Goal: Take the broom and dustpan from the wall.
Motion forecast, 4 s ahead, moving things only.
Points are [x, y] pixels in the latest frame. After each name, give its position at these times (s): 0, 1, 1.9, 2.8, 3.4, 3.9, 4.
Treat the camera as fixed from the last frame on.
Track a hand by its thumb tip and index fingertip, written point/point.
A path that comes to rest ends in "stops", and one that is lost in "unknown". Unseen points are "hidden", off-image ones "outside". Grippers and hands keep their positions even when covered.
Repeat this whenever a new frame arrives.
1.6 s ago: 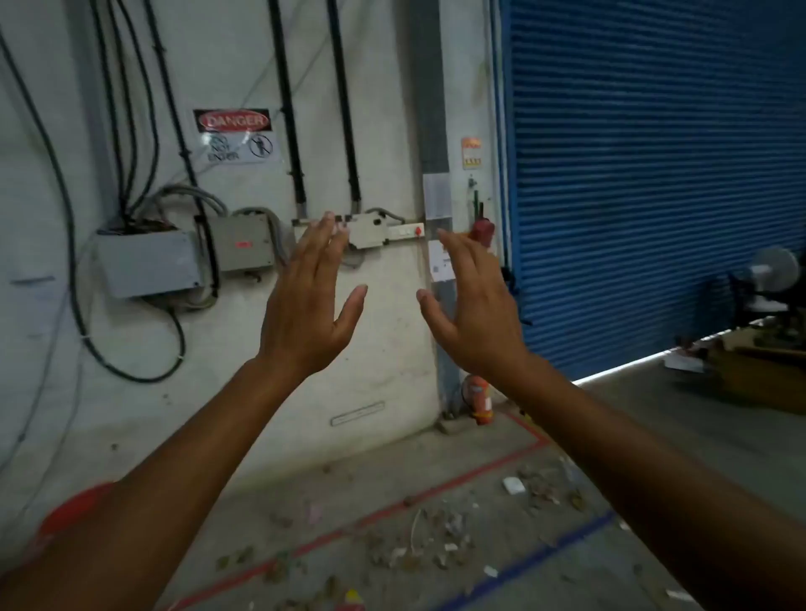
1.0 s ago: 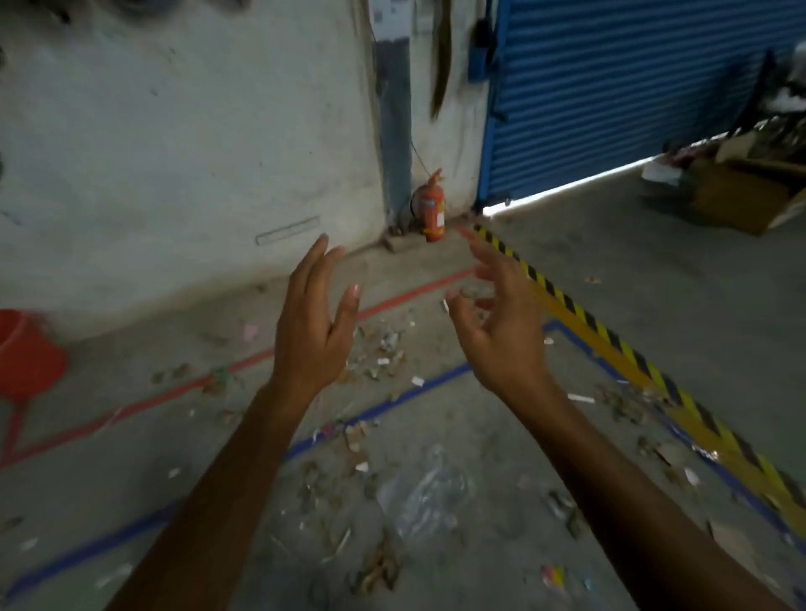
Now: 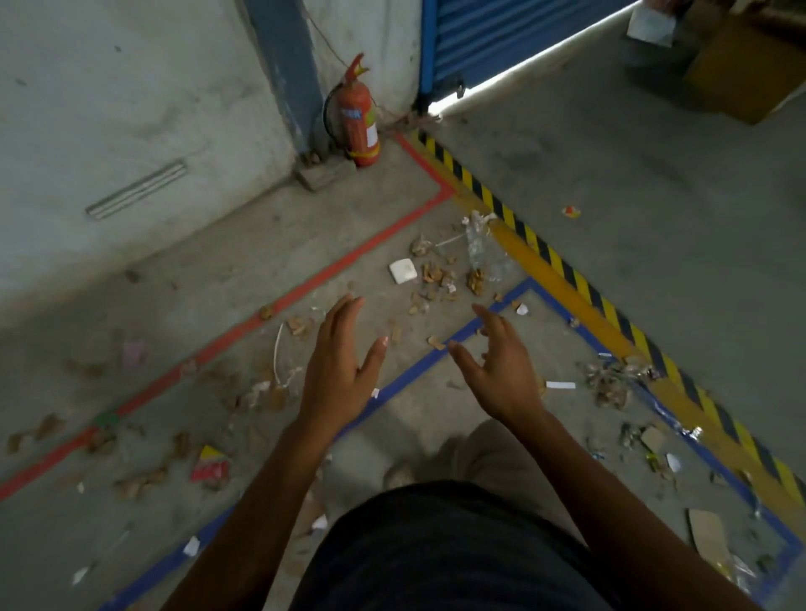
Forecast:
left hand: [382, 334]/[360, 296] outside outside outside outside unknown
right hand: [448, 338]/[474, 302] outside outside outside outside outside outside

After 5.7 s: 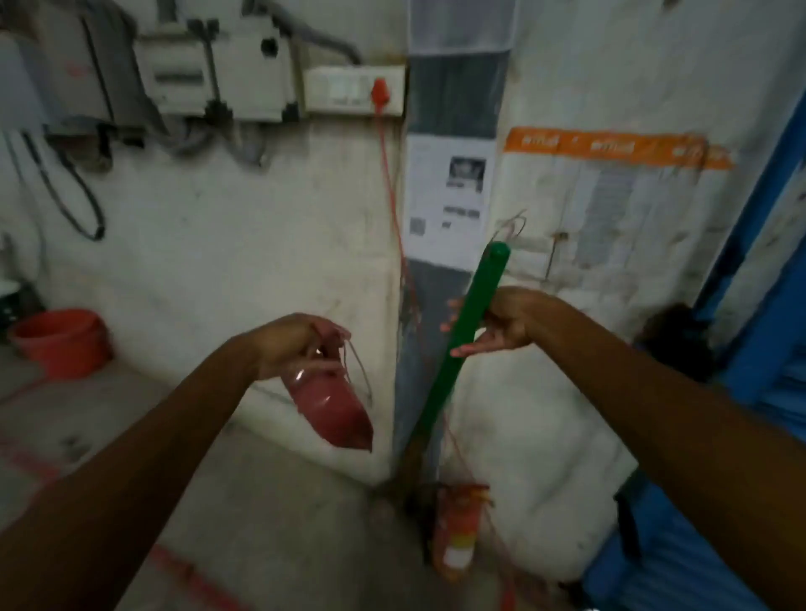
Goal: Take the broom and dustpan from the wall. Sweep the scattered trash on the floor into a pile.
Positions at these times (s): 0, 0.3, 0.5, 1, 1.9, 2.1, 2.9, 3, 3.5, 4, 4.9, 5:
red plastic dustpan: [330, 403] [294, 575] outside outside hidden outside hidden hidden hidden outside outside outside
green-handled grass broom: [447, 375] [412, 478] [410, 547] outside outside outside outside outside outside outside outside outside
left hand: [318, 356]/[345, 348] [286, 468]/[297, 501] outside outside unknown
right hand: [462, 309]/[452, 317] [448, 432]/[439, 438] unknown

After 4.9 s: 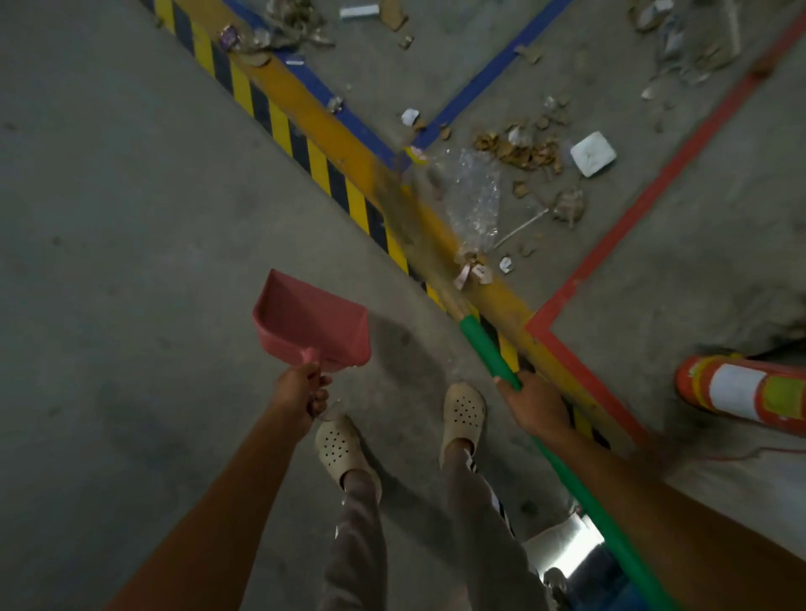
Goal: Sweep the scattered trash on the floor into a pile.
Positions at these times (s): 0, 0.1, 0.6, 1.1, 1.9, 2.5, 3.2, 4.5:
red plastic dustpan: [311, 326] [322, 330] [384, 285] [399, 250] [332, 128] [241, 161] [163, 56] outside
green-handled grass broom: [486, 349] [483, 368] [578, 296] [581, 317] [526, 150] [366, 154] [334, 14] [353, 8]
left hand: [317, 369]/[322, 372] [326, 364]/[330, 370] [383, 316]/[388, 323] [396, 286]/[402, 293] [326, 170]/[332, 170] [251, 192]/[249, 196] [176, 100]/[180, 106] outside
right hand: [498, 378]/[510, 392] [502, 397]/[517, 411] [578, 313]/[578, 338] [586, 348]/[599, 373] [520, 172]/[510, 198] [375, 170]/[389, 184] [340, 42]/[355, 71] [356, 21]/[367, 41]

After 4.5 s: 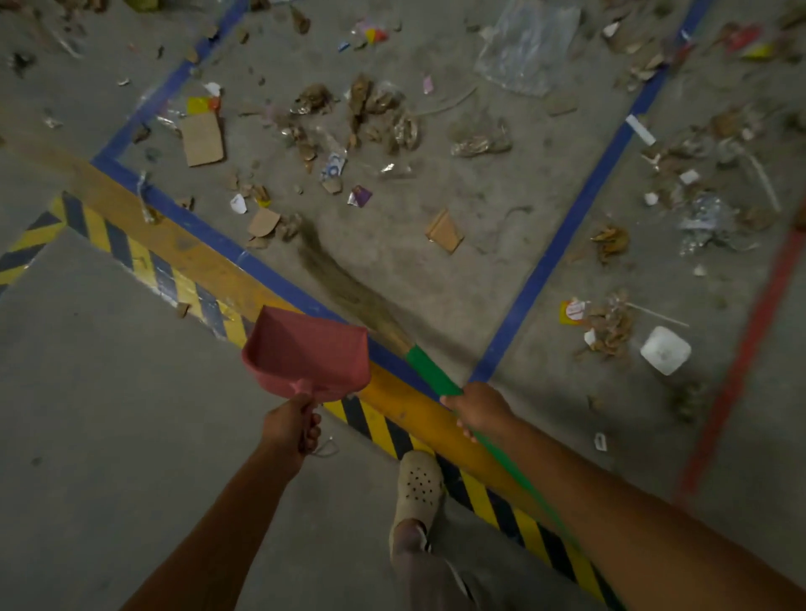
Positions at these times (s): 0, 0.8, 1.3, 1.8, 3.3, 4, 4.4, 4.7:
red plastic dustpan: [306, 357] [202, 370] [75, 409] [91, 352] outside [39, 233] [87, 230] [150, 211]
green-handled grass broom: [432, 373] [320, 371] [241, 378] [254, 321] [92, 310] [229, 210] [215, 251] [304, 244]
left hand: [309, 397]/[315, 408] [208, 416]/[215, 424] [85, 438]/[86, 453] [95, 393]/[101, 402] outside [59, 255]/[65, 264] [107, 245]/[106, 253] [160, 230]/[157, 236]
right hand: [442, 396]/[456, 409] [325, 407]/[336, 425] [248, 399]/[256, 415] [252, 350]/[258, 374] [108, 330]/[121, 340] [231, 230]/[230, 245] [227, 267]/[234, 282] [305, 261]/[302, 276]

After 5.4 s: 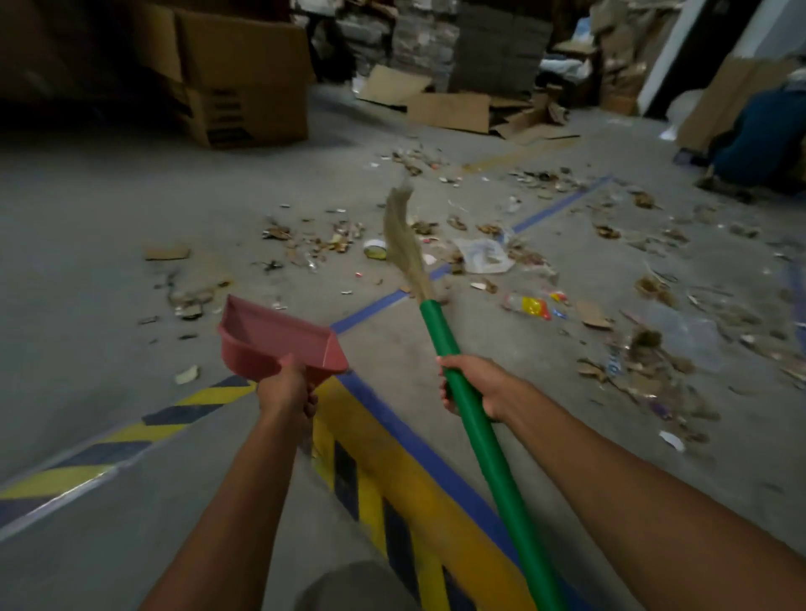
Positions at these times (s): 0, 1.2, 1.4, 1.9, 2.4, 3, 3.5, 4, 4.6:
red plastic dustpan: [281, 343] [114, 323] [105, 314] [193, 292] [175, 269] [34, 261] outside [10, 258] [180, 240]
green-handled grass broom: [440, 331] [300, 312] [254, 335] [348, 320] [330, 276] [210, 250] [111, 263] [186, 287] [268, 276]
left hand: [297, 363]/[303, 378] [122, 354]/[132, 364] [111, 344]/[121, 353] [195, 318]/[201, 322] [187, 285]/[196, 301] [46, 279]/[64, 297] outside [22, 276]/[37, 288] [184, 253]/[187, 264]
right hand: [435, 365]/[443, 375] [291, 332]/[294, 341] [258, 356]/[264, 363] [337, 334]/[337, 344] [324, 294]/[325, 303] [207, 262]/[209, 279] [106, 277]/[115, 292] [182, 303]/[186, 314] [267, 288]/[271, 297]

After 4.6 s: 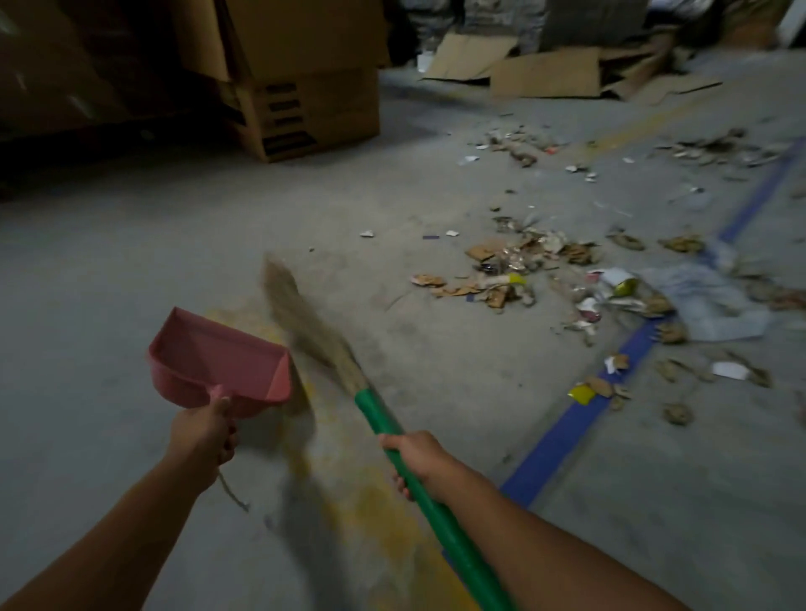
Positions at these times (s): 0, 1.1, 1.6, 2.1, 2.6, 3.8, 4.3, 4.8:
red plastic dustpan: [219, 365] [403, 253] [289, 196] [271, 193] [264, 210] [433, 182] [450, 138] [448, 70]
green-handled grass broom: [378, 415] [568, 321] [485, 266] [422, 226] [361, 274] [601, 230] [547, 182] [561, 142]
left hand: [228, 390]/[234, 412] [393, 283]/[394, 301] [296, 225]/[302, 238] [291, 217]/[297, 217] [272, 222]/[279, 238] [433, 204]/[435, 216] [446, 156]/[443, 170] [445, 85]/[438, 98]
right hand: [379, 441]/[389, 462] [551, 323]/[529, 348] [475, 270]/[465, 314] [424, 240]/[424, 260] [366, 289]/[372, 301] [589, 244]/[575, 262] [537, 190]/[528, 207] [549, 149]/[539, 164]

